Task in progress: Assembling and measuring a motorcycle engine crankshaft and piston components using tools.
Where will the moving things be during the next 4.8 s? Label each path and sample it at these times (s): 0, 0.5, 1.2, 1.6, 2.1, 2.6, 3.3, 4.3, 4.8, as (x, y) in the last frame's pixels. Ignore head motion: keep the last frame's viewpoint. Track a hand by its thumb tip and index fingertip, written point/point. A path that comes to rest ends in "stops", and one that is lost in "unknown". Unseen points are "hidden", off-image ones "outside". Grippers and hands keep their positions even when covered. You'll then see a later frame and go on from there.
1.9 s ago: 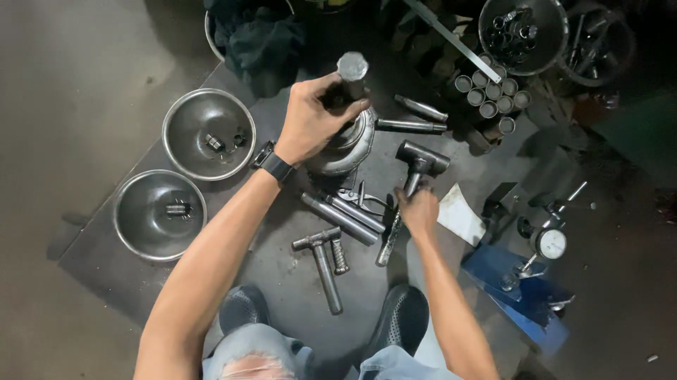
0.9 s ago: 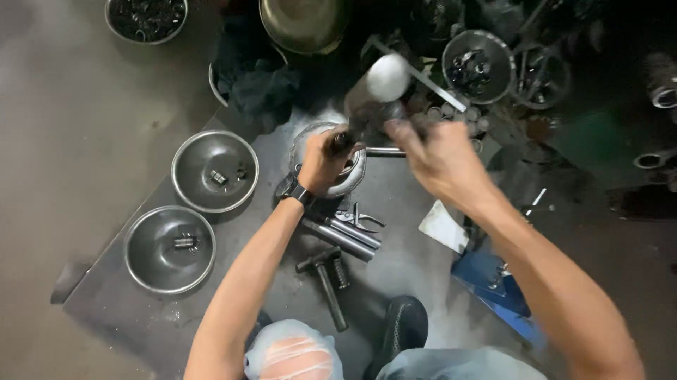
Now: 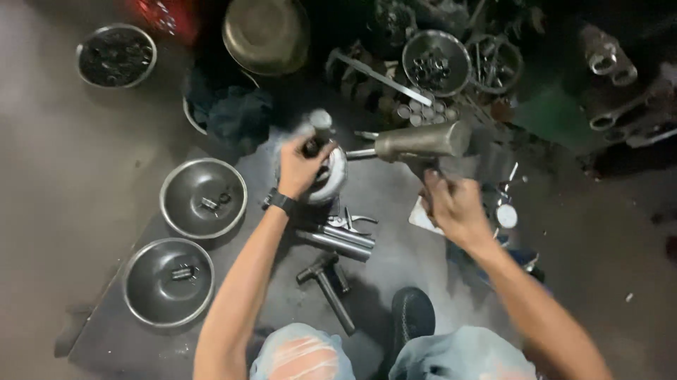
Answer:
steel crankshaft with connecting rod: (320, 169) (320, 169) (332, 151) (273, 190) (287, 230) (299, 230) (272, 244) (241, 328) (229, 329)
large steel hammer: (423, 142) (392, 189) (396, 198) stops
steel punch rod: (317, 132) (276, 238) (299, 274) stops
hollow steel stand with notched square plate: (317, 177) (317, 177) (317, 177) (317, 177) (317, 177) (317, 177) (317, 177) (345, 183) (331, 156)
left hand: (334, 150)/(329, 136) (294, 246)/(282, 243) (351, 149)/(327, 146) (259, 185)/(251, 168) (251, 236)/(275, 199) (261, 236)/(275, 204) (235, 250)/(258, 210) (203, 339)/(217, 300) (191, 353)/(195, 305)
right hand: (423, 178)/(420, 195) (387, 218)/(398, 221) (366, 246)/(366, 233) (358, 260)/(354, 251) (335, 263)/(332, 211) (342, 276)/(330, 221) (391, 262)/(373, 252) (353, 197)/(352, 179) (305, 204)/(297, 174)

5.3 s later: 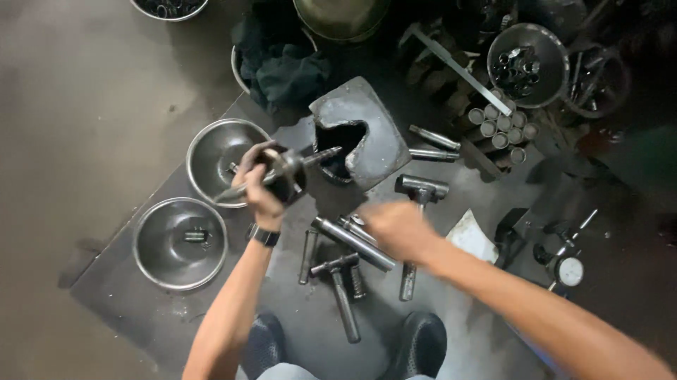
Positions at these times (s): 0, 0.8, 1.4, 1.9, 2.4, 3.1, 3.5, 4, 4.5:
steel crankshaft with connecting rod: (284, 173) (328, 143) (329, 144) (332, 150) (330, 144) (330, 156) stops
large steel hammer: (422, 188) (422, 188) (422, 188) (422, 188) (422, 188) (409, 188) (473, 140) (509, 43) (412, 148)
steel punch rod: (308, 256) (308, 256) (308, 256) (320, 260) (342, 129) (332, 120) (336, 131) (326, 136) (327, 151)
left hand: (258, 168)/(265, 147) (342, 146)/(304, 98) (326, 150)/(326, 114) (324, 156)/(329, 119) (337, 150)/(337, 123) (345, 138)/(336, 126) (348, 146)/(343, 133) (341, 148)/(335, 131) (341, 147)/(338, 131)
right hand: (375, 222)/(366, 207) (383, 166)/(391, 149) (338, 240)/(342, 245) (324, 248)/(326, 244) (345, 140)/(348, 119) (408, 221)/(417, 221) (455, 186)/(436, 199) (457, 124)/(435, 156) (421, 187)/(422, 186)

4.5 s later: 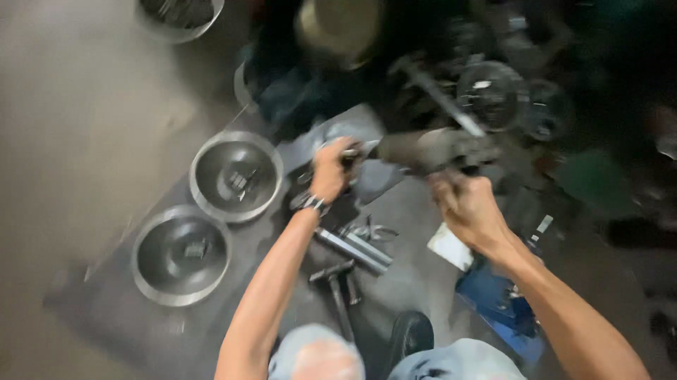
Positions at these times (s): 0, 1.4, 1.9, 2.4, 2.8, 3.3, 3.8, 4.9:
steel crankshaft with connecting rod: (341, 169) (318, 159) (236, 229) (290, 244) (311, 244) (338, 253) stops
large steel hammer: (434, 150) (430, 179) stops
steel punch rod: (358, 153) (409, 190) (411, 199) stops
vernier caliper: (437, 95) (437, 95) (437, 95) (436, 89) (508, 91) (470, 191) (429, 223) (450, 202)
left hand: (363, 150)/(362, 135) (324, 148)/(311, 132) (216, 232)/(219, 215) (284, 248)/(299, 235) (290, 224)/(319, 206) (304, 239)/(337, 220) (300, 241)/(326, 230) (307, 236)/(332, 227)
right hand: (444, 184)/(442, 184) (403, 202)/(407, 189) (459, 159)/(468, 147) (460, 122)/(465, 106) (497, 123)/(502, 114) (474, 210)/(476, 183) (411, 238)/(402, 204) (424, 210)/(426, 179)

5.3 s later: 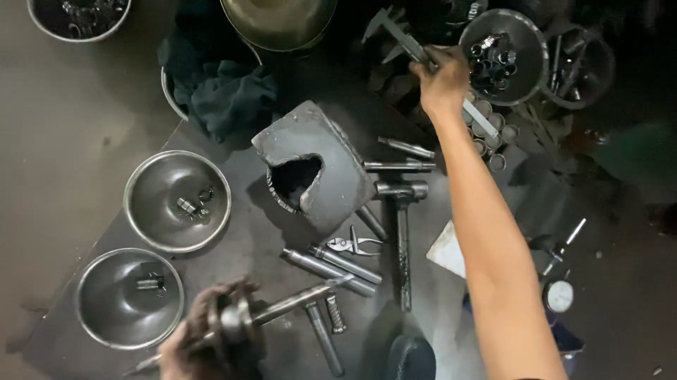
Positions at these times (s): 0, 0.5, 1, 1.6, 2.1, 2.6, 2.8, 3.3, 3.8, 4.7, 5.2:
steel crankshaft with connecting rod: (235, 325) (200, 256) (278, 173) (286, 158) (286, 162) (283, 166) stops
large steel hammer: (401, 191) (401, 191) (401, 191) (401, 191) (401, 191) (401, 191) (390, 176) (436, 191) (309, 113) (410, 171) (379, 198)
steel punch rod: (370, 222) (370, 222) (370, 222) (353, 203) (306, 186) (261, 158) (259, 154) (267, 159) (247, 168) (255, 161) (279, 159)
hollow steel stand with notched square plate: (312, 169) (307, 158) (304, 156) (296, 162) stops
vernier caliper: (435, 72) (411, 80) stops
left hand: (178, 322)/(226, 284) (146, 270)/(163, 231) (270, 160)/(253, 138) (274, 166)/(269, 134) (277, 173)/(282, 138) (291, 162)/(281, 142) (290, 162)/(278, 145) (292, 167)/(279, 155) (284, 171)/(276, 149) (287, 165)/(279, 149) (294, 177)/(285, 160)
right hand: (412, 67)/(425, 50) (358, 101)/(343, 103) (347, 127)/(342, 119) (358, 202)/(364, 193) (322, 178)/(318, 162) (378, 193)/(389, 190) (381, 218)/(396, 217) (411, 231)/(394, 237) (332, 181)/(336, 201) (394, 222)/(398, 229) (365, 207)/(380, 181)

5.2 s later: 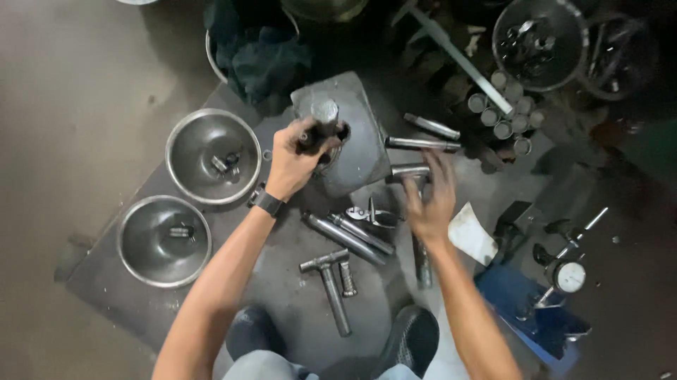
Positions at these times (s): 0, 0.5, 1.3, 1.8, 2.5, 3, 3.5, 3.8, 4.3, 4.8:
steel crankshaft with connecting rod: (320, 142) (317, 126) (253, 203) (300, 211) (306, 211) (275, 226) (226, 270) (271, 246) (286, 262) (287, 263)
steel punch rod: (324, 119) (416, 161) (385, 201) stops
vernier caliper: (458, 57) (458, 57) (458, 57) (458, 57) (458, 57) (469, 56) (456, 53) (552, 50) (355, 270) (358, 255)
left hand: (333, 142)/(326, 123) (323, 117)/(280, 78) (163, 223)/(217, 190) (192, 243)/(262, 193) (198, 221)/(287, 187) (214, 210)/(247, 197) (189, 286)/(181, 274) (200, 230)/(263, 207) (203, 254)/(269, 232) (208, 254)/(269, 227)
right hand: (401, 178)/(420, 152) (404, 160)/(398, 160) (352, 220)/(351, 206) (323, 255)/(323, 244) (343, 263)/(333, 242) (522, 95)/(522, 104) (474, 89)/(488, 68) (519, 85)/(535, 72) (373, 273)/(368, 234) (353, 262)/(327, 223)

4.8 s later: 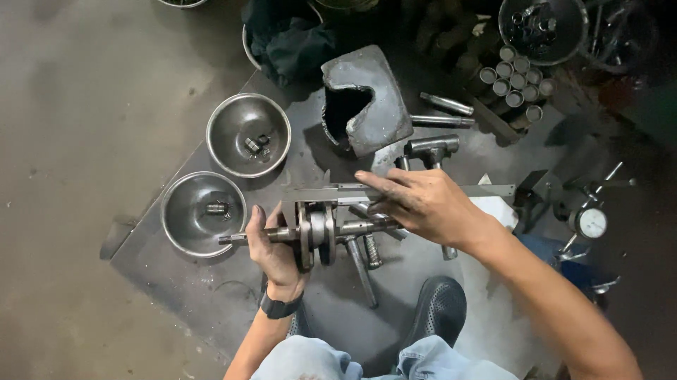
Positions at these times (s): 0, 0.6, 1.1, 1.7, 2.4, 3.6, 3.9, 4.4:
steel crankshaft with connecting rod: (315, 232) (321, 234) (322, 230) (302, 253) (280, 208) hidden hidden outside
vernier caliper: (386, 193) (393, 189) (392, 187) (494, 32) (466, 45) stops
left hand: (249, 211)/(301, 193) (258, 209)/(308, 192) (262, 204)/(310, 191) (257, 235)/(296, 225) (241, 217)/(264, 179) unknown
right hand: (379, 213)/(357, 171) (374, 217)/(359, 176) (374, 213)/(360, 173) (469, 27)/(482, 9) (363, 200)/(354, 171) unknown

